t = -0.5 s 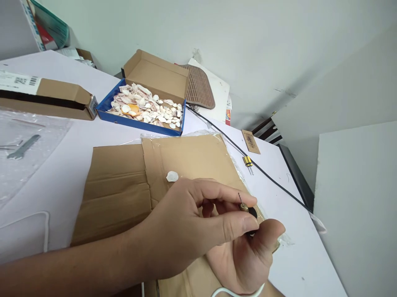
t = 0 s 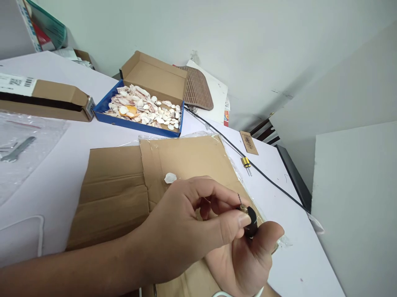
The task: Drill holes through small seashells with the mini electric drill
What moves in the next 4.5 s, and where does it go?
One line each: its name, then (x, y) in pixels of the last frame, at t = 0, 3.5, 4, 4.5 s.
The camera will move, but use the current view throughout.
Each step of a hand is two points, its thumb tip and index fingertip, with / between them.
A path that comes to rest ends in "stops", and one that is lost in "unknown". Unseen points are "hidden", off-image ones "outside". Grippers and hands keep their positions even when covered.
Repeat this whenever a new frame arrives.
black mini electric drill: (249, 221) hidden hidden (247, 202)

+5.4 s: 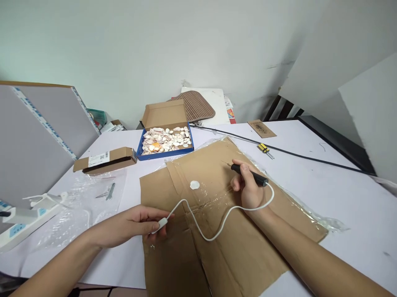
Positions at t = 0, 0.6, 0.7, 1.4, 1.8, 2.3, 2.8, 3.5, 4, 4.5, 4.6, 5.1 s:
black mini electric drill: (248, 173) (251, 182) (255, 187) (242, 189) (242, 191) (238, 195) (236, 195) (235, 195) (236, 195) (236, 195) (236, 196) (237, 199)
white power cord with inline switch: (159, 224) (156, 243) stops
left hand: (165, 225)/(175, 223) (169, 203)/(176, 205) (186, 190)/(188, 182) (196, 190)/(200, 184) (198, 191)/(200, 186) stops
right hand: (242, 159)/(231, 161) (226, 182)/(226, 171) (226, 184)/(230, 178) (221, 185)/(226, 179) (219, 187)/(225, 186) (217, 193)/(222, 190) (214, 191)/(220, 190) (213, 191)/(220, 190) (216, 192)/(220, 190) (216, 192)/(220, 190) (216, 192)/(220, 190) (213, 195)/(219, 192)

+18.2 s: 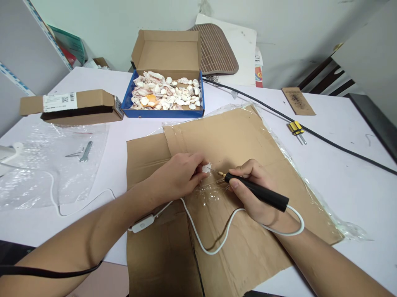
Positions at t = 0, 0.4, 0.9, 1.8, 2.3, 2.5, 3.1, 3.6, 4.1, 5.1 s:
black mini electric drill: (256, 190) (256, 190) (255, 190) (255, 190) (255, 190) (255, 190) (255, 190) (255, 189) (258, 190) (278, 194)
right hand: (228, 179)/(233, 179) (229, 178)/(233, 179) (228, 178)/(233, 178) (227, 177)/(233, 178) (229, 178)/(233, 179) (228, 178)/(233, 178) (228, 178)/(233, 179) (229, 178)/(233, 178) (229, 178)/(235, 179) (240, 172)/(259, 170)

